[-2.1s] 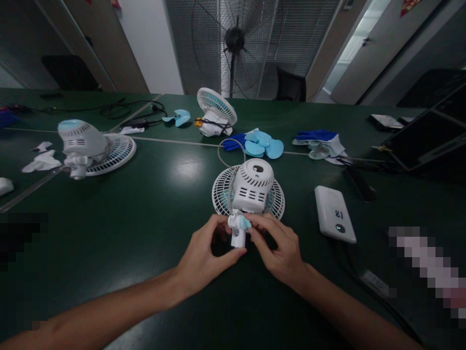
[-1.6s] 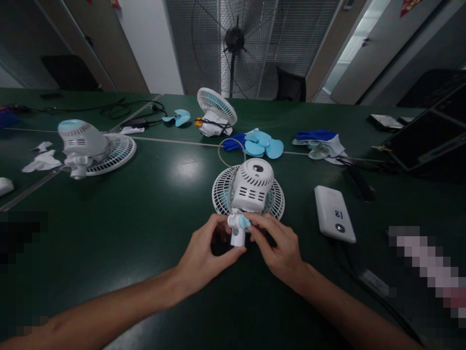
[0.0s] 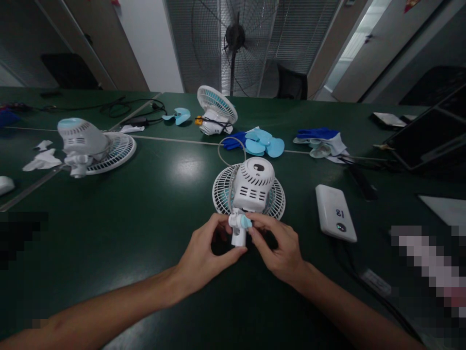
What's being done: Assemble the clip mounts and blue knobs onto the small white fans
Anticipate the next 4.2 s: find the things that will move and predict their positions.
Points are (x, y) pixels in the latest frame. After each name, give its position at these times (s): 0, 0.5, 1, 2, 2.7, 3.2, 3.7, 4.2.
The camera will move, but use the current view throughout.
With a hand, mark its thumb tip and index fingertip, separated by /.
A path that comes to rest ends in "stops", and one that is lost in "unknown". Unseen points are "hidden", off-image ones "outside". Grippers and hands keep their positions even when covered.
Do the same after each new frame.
right hand: (253, 231)/(247, 217) (253, 230)/(246, 217) (252, 226)/(252, 225) (255, 230)/(244, 218) (254, 229)/(247, 220) (253, 227)/(253, 234) (255, 229)/(246, 219) (253, 227)/(254, 234)

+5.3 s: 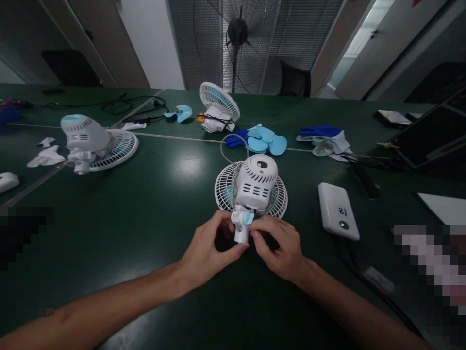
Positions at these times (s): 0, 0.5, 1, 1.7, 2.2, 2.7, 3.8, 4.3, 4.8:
light blue knob: (248, 218) (249, 222) (250, 220) (250, 220) (251, 219) (251, 223) (249, 232) stops
left hand: (244, 245)/(237, 226) (245, 247)/(239, 226) (246, 247)/(238, 226) (246, 247)/(238, 226) (246, 247)/(239, 227) (247, 249)/(240, 227) (244, 260)/(233, 246) (243, 263)/(231, 249) (243, 264)/(232, 248)
right hand: (256, 234)/(250, 232) (257, 227)/(249, 217) (263, 226)/(256, 228) (263, 223)/(254, 217) (262, 233)/(250, 230) (263, 228)/(251, 219) (260, 235)/(250, 226) (257, 237)/(252, 228) (255, 232)/(258, 238)

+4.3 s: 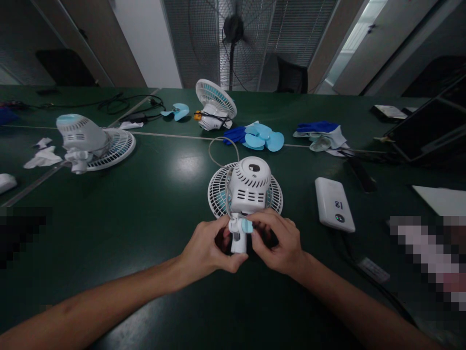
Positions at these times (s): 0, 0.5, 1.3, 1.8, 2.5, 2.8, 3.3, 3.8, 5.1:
right hand: (254, 231)/(249, 223) (252, 226)/(255, 232) (255, 230)/(247, 221) (252, 226)/(255, 233) (253, 229)/(253, 229) (256, 230)/(253, 228) (254, 231)/(252, 226) (258, 233)/(251, 226) (253, 228)/(253, 229)

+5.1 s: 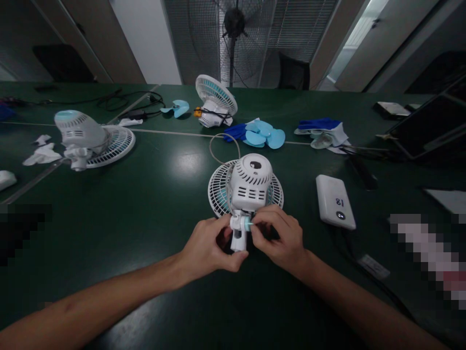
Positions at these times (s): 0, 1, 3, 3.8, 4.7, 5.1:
small white fan with open motor back: (247, 188) (247, 188) (173, 126) stops
light blue knob: (248, 224) (247, 224) (161, 138) stops
left hand: (241, 254)/(231, 240) (241, 254)/(232, 241) (169, 139)/(157, 133) unknown
right hand: (254, 225)/(254, 226) (255, 224)/(255, 226) (259, 223)/(256, 236) (258, 223)/(255, 237) (232, 236)/(226, 206) (232, 237)/(226, 205)

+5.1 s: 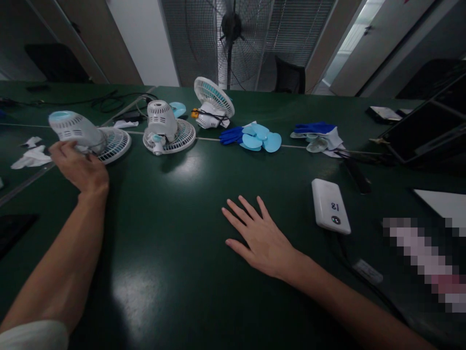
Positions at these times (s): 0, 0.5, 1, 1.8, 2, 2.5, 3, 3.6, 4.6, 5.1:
small white fan with blue motor cap: (86, 137) (88, 135) (88, 136) (102, 151) (121, 164) (195, 192) (223, 187) stops
white forked clip mount: hidden hidden hidden hidden hidden (189, 239) (216, 229) (218, 250) (221, 250) (206, 243)
small white thumb screw: hidden hidden hidden hidden (167, 168) (167, 168) (257, 218) (259, 220) hidden hidden
left hand: (94, 155)/(77, 143) (106, 148)/(93, 136) (107, 145)/(92, 138) (120, 162)/(109, 158) (135, 178)/(126, 176) (190, 224)/(192, 227) (223, 222)/(228, 223) (213, 244)/(221, 226) (215, 256)/(225, 242) (195, 247)/(215, 237)

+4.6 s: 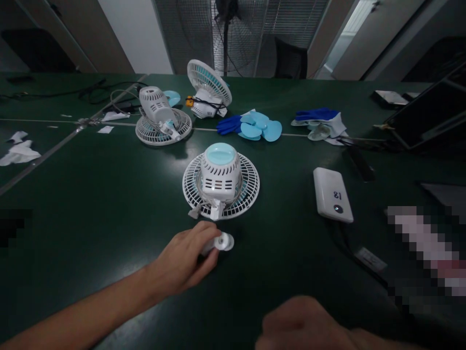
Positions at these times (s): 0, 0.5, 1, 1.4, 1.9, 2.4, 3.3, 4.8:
white forked clip mount: (220, 243) (205, 236) (195, 227) (210, 241) (219, 240) (223, 242) (218, 233) (217, 227)
small white thumb screw: hidden hidden (278, 260) (248, 205) (241, 210) (240, 216) (241, 221) (233, 220)
left hand: (214, 249)/(223, 235) (192, 241)/(213, 230) (199, 240)/(193, 212) (222, 257)/(213, 241) (221, 259)/(218, 245) (227, 263)/(221, 245) (221, 248)/(219, 235) (220, 245)/(218, 229)

